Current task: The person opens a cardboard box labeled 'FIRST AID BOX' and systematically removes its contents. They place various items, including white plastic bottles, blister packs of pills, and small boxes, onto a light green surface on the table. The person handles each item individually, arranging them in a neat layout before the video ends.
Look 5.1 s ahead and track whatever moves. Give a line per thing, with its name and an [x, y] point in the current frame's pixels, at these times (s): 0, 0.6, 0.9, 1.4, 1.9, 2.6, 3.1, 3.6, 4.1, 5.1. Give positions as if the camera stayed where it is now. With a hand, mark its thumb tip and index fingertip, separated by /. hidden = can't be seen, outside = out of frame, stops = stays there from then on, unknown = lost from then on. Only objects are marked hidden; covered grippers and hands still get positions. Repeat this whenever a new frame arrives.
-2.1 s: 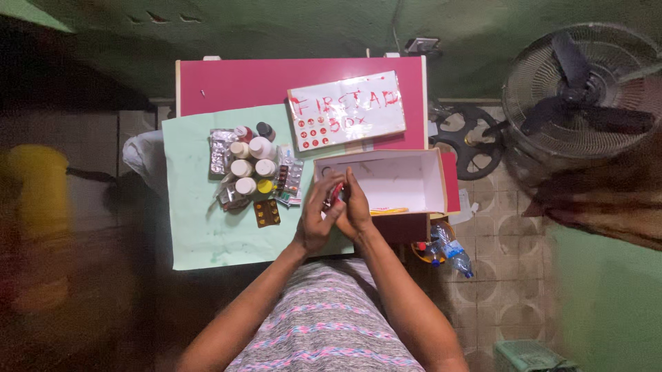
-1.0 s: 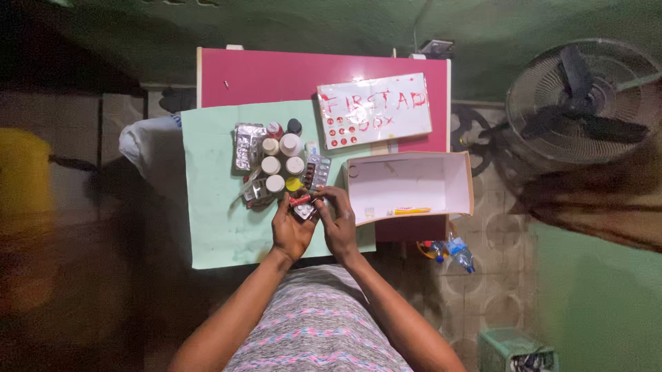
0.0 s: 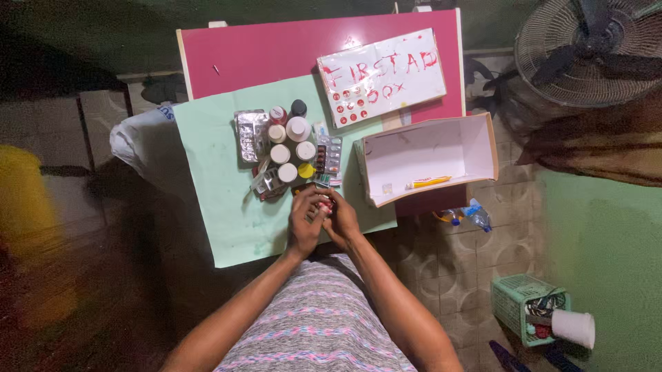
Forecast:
bunch of small red and silver blister packs: [325, 207] [310, 198] [311, 192] [310, 188] [309, 188] [306, 185] [310, 185] [299, 179] stops
yellow and white medicine carton: [429, 183] [429, 183] [429, 183] [429, 183] [429, 183] [429, 183] [429, 183] [429, 183] [422, 183] [402, 187]
left hand: [326, 209]/[327, 200] [302, 205]/[297, 188] [302, 206]/[296, 190] [300, 205]/[298, 190] [302, 206]/[301, 190] [295, 198]/[295, 190] [303, 203]/[302, 192] [347, 198]/[342, 188] [378, 200]/[358, 184] [378, 193]/[365, 183]
right hand: [333, 190]/[320, 191] [313, 196]/[308, 186] [316, 191]/[314, 181] [318, 187]/[316, 178] [310, 196]/[309, 182] [314, 192]/[313, 174] [319, 191]/[317, 178] [398, 175]/[392, 168] [429, 183]/[427, 172] [410, 189]/[407, 182]

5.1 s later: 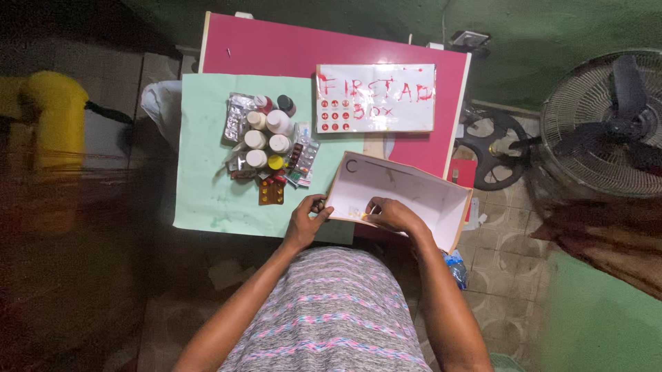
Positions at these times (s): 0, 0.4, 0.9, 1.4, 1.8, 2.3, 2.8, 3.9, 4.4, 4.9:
yellow and white medicine carton: [368, 216] [350, 185] [298, 169] [303, 155] [302, 154] [298, 153] stops
tiny silver blister piece: [354, 212] [354, 212] [354, 212] [354, 212] [350, 210] hidden hidden [246, 165] [245, 160] [243, 157]
left hand: [331, 210]/[324, 198] [329, 205]/[325, 189] [298, 182]/[298, 173] [306, 172]/[297, 149] [305, 183]/[299, 161] [307, 189]/[303, 169] [312, 193]/[310, 179] [256, 161]/[254, 160] [241, 159]/[237, 160] [242, 158]/[234, 155]
right hand: [368, 218]/[371, 212] [348, 186]/[344, 181] [347, 175]/[351, 176] [358, 211]/[368, 210] [349, 214]/[351, 209] [347, 200]/[348, 198] [349, 192]/[349, 190] [311, 178]/[316, 173] [319, 182]/[323, 177] [342, 181]/[345, 178]

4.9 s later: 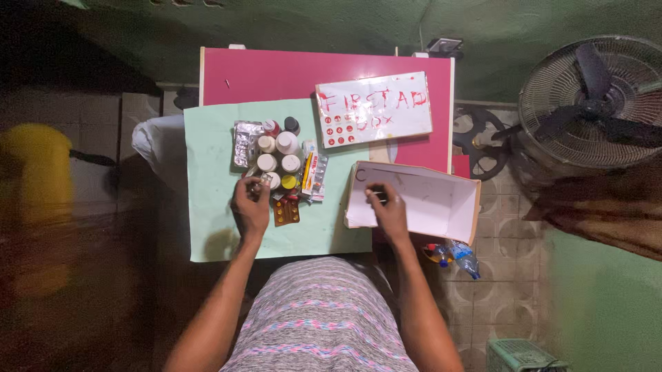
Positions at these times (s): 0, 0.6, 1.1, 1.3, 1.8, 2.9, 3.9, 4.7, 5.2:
open white cardboard box: [414, 202] [410, 199] [403, 192] [396, 182] [393, 175] stops
left hand: [268, 184]/[260, 182] [353, 206]/[344, 194] [355, 208]/[346, 194] [350, 204]/[339, 191] [352, 202]/[335, 182] [370, 215]/[382, 205] stops
right hand: [367, 192]/[368, 188] [472, 204]/[495, 197] [473, 193]/[475, 189] [471, 178]/[472, 172] [458, 175]/[472, 158] [401, 213]/[395, 201] stops

